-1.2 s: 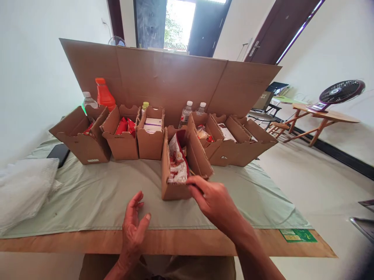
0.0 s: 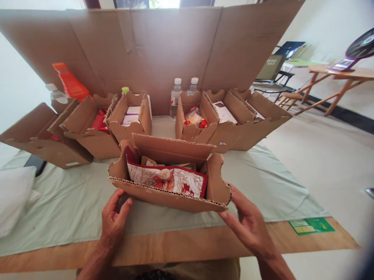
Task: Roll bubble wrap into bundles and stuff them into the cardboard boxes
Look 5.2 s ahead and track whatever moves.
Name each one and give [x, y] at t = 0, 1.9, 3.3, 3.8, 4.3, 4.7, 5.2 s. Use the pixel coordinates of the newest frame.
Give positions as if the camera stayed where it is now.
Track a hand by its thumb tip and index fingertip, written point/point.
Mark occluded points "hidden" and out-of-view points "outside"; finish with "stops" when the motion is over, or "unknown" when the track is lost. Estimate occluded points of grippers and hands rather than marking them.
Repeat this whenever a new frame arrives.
cardboard box with red-and-white snack bag: [169, 177] [191, 180] [206, 154] stops
narrow bubble wrap strip: hidden hidden outside outside [88, 205] [133, 223] [143, 198]
left hand: [129, 198]/[124, 192] [136, 202]/[134, 185] [50, 216]/[52, 204] outside [38, 212]/[47, 202] [93, 220]/[104, 211] [83, 228]/[89, 215]
right hand: [219, 205]/[215, 186] [236, 200]/[232, 183] unknown

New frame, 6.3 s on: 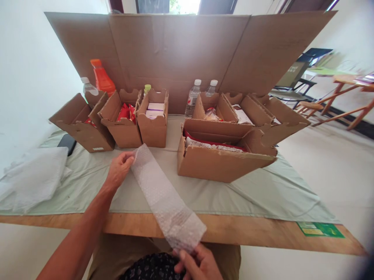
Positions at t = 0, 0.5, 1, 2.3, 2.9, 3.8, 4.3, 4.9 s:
narrow bubble wrap strip: [164, 198] [163, 200] [163, 201] [155, 191] [154, 195] [152, 201] [154, 201] [156, 213]
left hand: [134, 156]/[134, 155] [163, 215]/[173, 210] [156, 233]/[168, 220] [142, 228]/[147, 210] [143, 215]/[146, 213] [143, 218]/[145, 210] [143, 207]/[144, 200] [153, 214]/[157, 200]

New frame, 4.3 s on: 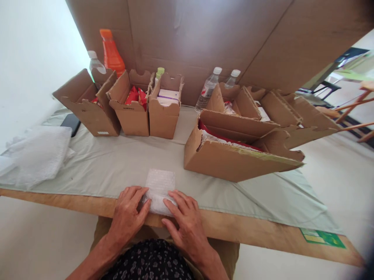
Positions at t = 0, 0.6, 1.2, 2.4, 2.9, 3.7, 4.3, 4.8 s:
cardboard box with red-and-white snack bag: [237, 149] [237, 149] [237, 149] [237, 149] [237, 149] [244, 162] [245, 156] [243, 153]
narrow bubble wrap strip: [160, 192] [162, 205] [159, 214] [183, 229] [262, 217] [224, 139] [215, 146] [218, 141]
left hand: [148, 197]/[150, 190] [160, 207]/[163, 191] [162, 202]/[165, 197] [184, 242]/[187, 226] [200, 172]/[209, 156] [215, 166]/[229, 154] [215, 161]/[226, 151] [218, 154]/[225, 144]
right hand: [169, 213]/[163, 202] [174, 212]/[171, 209] [170, 218]/[166, 211] [191, 223]/[189, 214] [275, 219]/[274, 207] [239, 137]/[234, 137] [232, 143]/[238, 149] [228, 140]/[229, 152]

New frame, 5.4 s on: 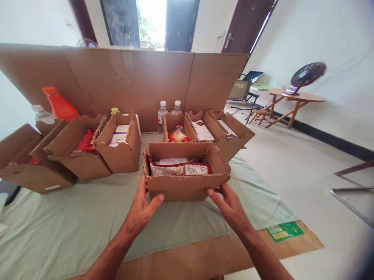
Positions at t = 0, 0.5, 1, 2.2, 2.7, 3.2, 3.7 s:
cardboard box with red-and-white snack bag: [184, 174] [179, 179] [135, 198] [152, 149] [147, 140] stops
narrow bubble wrap strip: [172, 162] [156, 166] [125, 193] [145, 143] [145, 137] stops
cardboard box with white-and-purple cartons: [120, 145] [120, 145] [120, 145] [120, 145] [120, 145] [120, 145] [120, 185]
left hand: [161, 193]/[150, 171] [142, 219]/[125, 182] unknown
right hand: [210, 189]/[210, 179] [209, 207]/[207, 191] [169, 182]/[171, 165] [181, 176]/[174, 168] [170, 180]/[167, 174] [122, 156]/[120, 141] [129, 204]/[128, 207]

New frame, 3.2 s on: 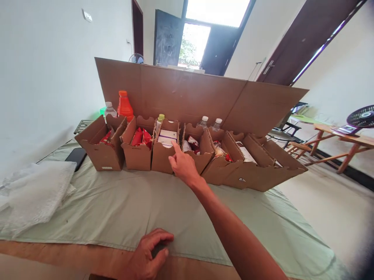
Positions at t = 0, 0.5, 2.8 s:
cardboard box with white-and-purple cartons: [165, 148] [172, 184] [224, 188]
wide bubble wrap sheet: [36, 191] [36, 191] [133, 225]
left hand: [167, 248]/[173, 240] [139, 231]/[132, 212] [103, 218]/[112, 220]
right hand: [172, 158]/[171, 145] [186, 203]/[182, 206] unknown

